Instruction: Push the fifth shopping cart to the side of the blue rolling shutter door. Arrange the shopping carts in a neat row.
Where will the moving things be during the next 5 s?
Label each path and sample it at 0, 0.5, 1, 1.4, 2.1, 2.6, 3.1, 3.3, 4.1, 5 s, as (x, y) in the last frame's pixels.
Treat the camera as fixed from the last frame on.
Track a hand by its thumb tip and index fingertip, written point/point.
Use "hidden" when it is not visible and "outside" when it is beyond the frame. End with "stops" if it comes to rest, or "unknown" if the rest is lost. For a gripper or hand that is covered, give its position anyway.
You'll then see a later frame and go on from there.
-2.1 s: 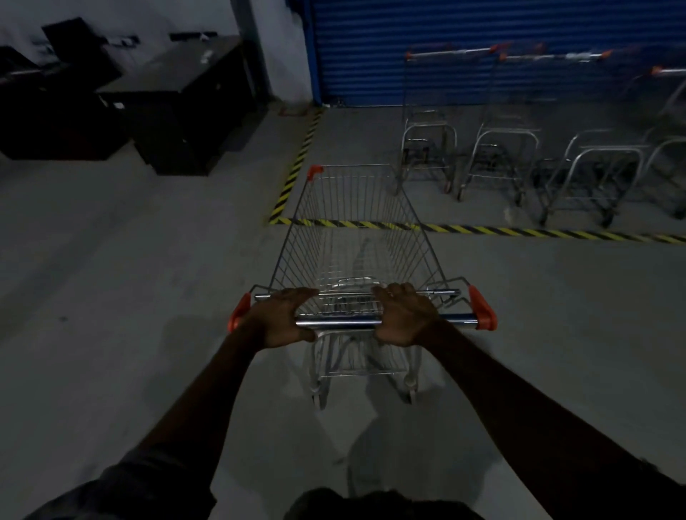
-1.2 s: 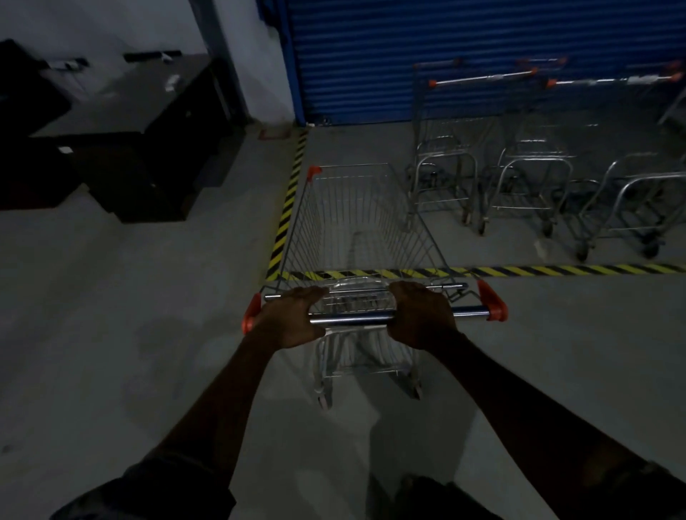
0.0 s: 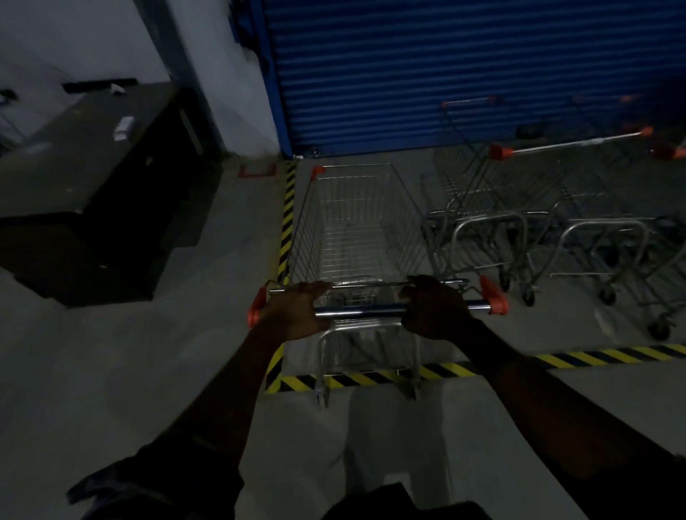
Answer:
wire shopping cart with orange handle ends: (362, 252) (354, 190) (355, 153) (353, 144) (368, 142) (382, 139) (378, 141) (380, 142) (414, 129) (414, 129)
wire shopping cart with orange handle ends: (520, 188) (520, 188) (520, 188) (520, 188) (520, 188) (520, 188) (520, 188) (520, 188) (508, 152) (504, 161)
left hand: (331, 321)/(331, 278) (324, 243)/(326, 212) (333, 201)/(332, 175) (336, 187)/(335, 165) (330, 192)/(334, 166) (401, 183)/(392, 177) (402, 179)/(392, 178) (403, 178)/(394, 177) (517, 157)/(517, 137) (482, 171)/(481, 164)
right hand: (400, 315)/(404, 292) (390, 241)/(394, 233) (388, 194)/(392, 193) (388, 184)/(399, 191) (389, 181)/(391, 175) (424, 190)/(422, 179) (423, 192)/(417, 180) (428, 195)/(424, 174) (542, 168)/(538, 144) (508, 170)/(505, 165)

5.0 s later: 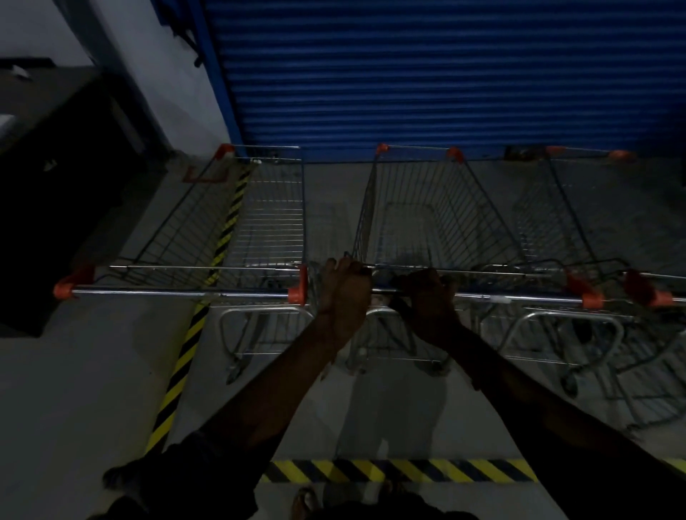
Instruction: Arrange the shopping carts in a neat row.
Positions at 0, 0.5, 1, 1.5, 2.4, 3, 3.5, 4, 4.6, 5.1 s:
wire shopping cart with orange handle ends: (439, 236) (413, 233) (395, 228) (388, 231) (403, 239) (402, 241) (404, 239) (390, 240) stops
wire shopping cart with white handle label: (622, 236) (622, 236) (622, 236) (622, 236) (622, 236) (622, 236) (622, 236) (622, 236) (622, 236) outside
left hand: (356, 299)/(358, 286) (306, 320)/(298, 264) (308, 311)/(310, 270) (297, 317)/(301, 279) (292, 319)/(302, 281) (297, 324)/(305, 284) (321, 308)/(315, 279) (489, 351)/(493, 313) (552, 321)/(558, 282) (669, 324)/outside
right hand: (392, 304)/(396, 289) (374, 305)/(383, 289) (343, 301)/(353, 287) (331, 307)/(343, 294) (329, 314)/(344, 302) (329, 315)/(345, 303) (378, 338)/(381, 301) (508, 363)/(509, 311) (573, 336)/(558, 306) outside

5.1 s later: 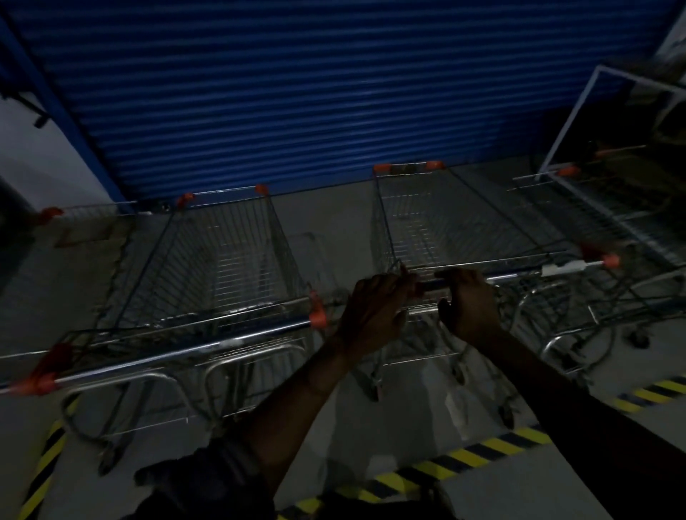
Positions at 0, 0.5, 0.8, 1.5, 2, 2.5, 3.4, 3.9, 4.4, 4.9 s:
wire shopping cart with white handle label: (450, 236) (456, 233) (445, 237) (392, 240) (376, 239) (386, 242) (382, 244) (383, 245) (383, 245) (372, 248)
left hand: (401, 315)/(411, 274) (453, 299)/(448, 279) (443, 293)/(426, 285) (384, 311)/(368, 288) (341, 325)/(322, 295) (331, 330)/(321, 297) (334, 333)/(322, 299) (332, 331)/(321, 299) (346, 333)/(324, 292) (477, 328)/(464, 292)
right hand: (444, 307)/(438, 282) (490, 288)/(490, 276) (480, 287)/(477, 283) (422, 297)/(419, 286) (391, 300)/(393, 293) (386, 308)/(391, 298) (390, 303)/(392, 301) (387, 307)/(390, 302) (401, 327)/(397, 288) (500, 326)/(490, 282)

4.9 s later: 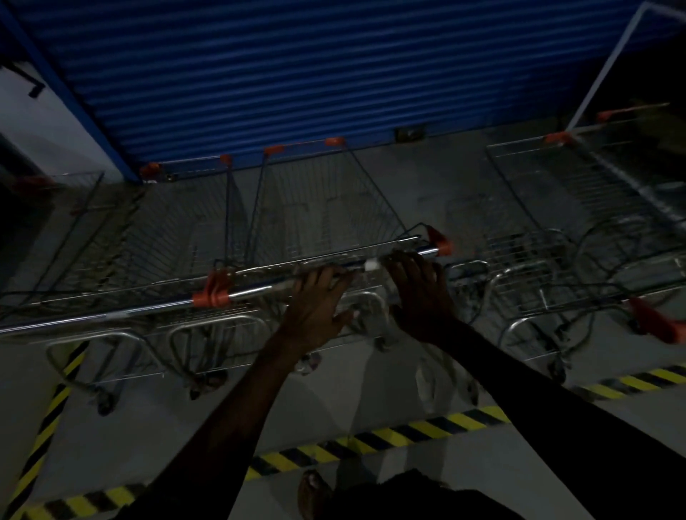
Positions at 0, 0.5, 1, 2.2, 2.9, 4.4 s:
wire shopping cart with plain chrome handle: (590, 231) (590, 231) (590, 231) (610, 192) (555, 176) (484, 182)
left hand: (361, 310)/(359, 272) (467, 305)/(478, 262) (575, 312)/(597, 278) (594, 263)/(587, 258) (547, 238)/(515, 236) (464, 253)/(449, 221)
right hand: (395, 308)/(394, 262) (496, 292)/(500, 263) (607, 285)/(623, 265) (605, 237)/(587, 253) (543, 233)/(537, 230) (483, 242)/(483, 235)

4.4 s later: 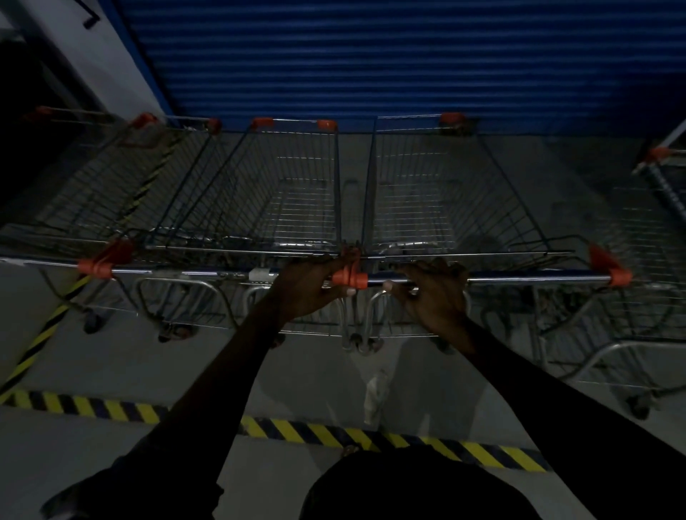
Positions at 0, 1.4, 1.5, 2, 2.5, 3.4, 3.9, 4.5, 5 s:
wire shopping cart with white-taped handle: (648, 252) (648, 252) (648, 252) (648, 252) (648, 252) (648, 252) (648, 252) outside outside
left hand: (353, 290)/(354, 249) (351, 295)/(351, 253) (349, 295)/(351, 252) (349, 293)/(350, 254) (350, 292)/(349, 252) (460, 318)/(463, 278) (619, 340)/(618, 299) outside outside
right hand: (389, 282)/(402, 272) (384, 283)/(401, 274) (384, 282)/(400, 273) (384, 282)/(401, 270) (383, 282)/(400, 271) (510, 326)/(524, 281) outside outside outside

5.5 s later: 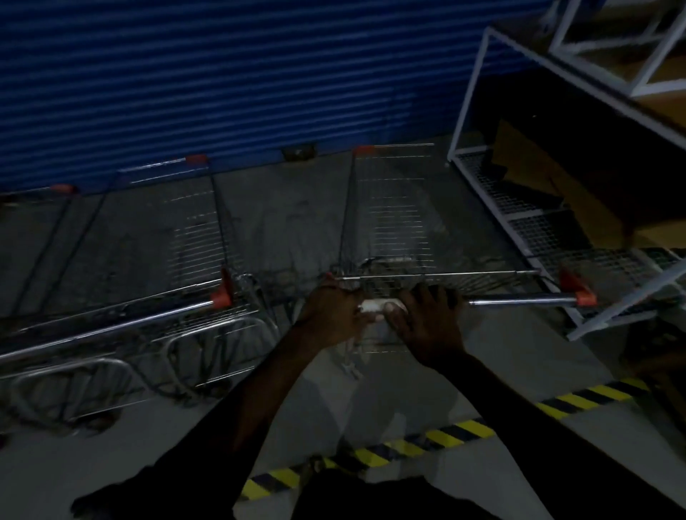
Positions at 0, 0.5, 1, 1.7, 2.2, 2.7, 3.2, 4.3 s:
wire shopping cart with white-taped handle: (418, 236) (368, 222) (330, 208) (305, 209) (292, 210) (278, 217) (277, 219) (280, 251)
left hand: (381, 315)/(359, 305) (326, 293)/(307, 286) (264, 304)/(252, 260) (248, 311)/(241, 261) (247, 314)/(239, 260) (243, 319)/(240, 266) (244, 317)/(242, 271) (196, 381)/(193, 332)
right hand: (394, 308)/(403, 302) (342, 287)/(350, 280) (311, 278)/(326, 270) (296, 279)/(308, 273) (253, 299)/(268, 284) (246, 307)/(261, 291) (240, 307)/(253, 287) (253, 363)/(242, 316)

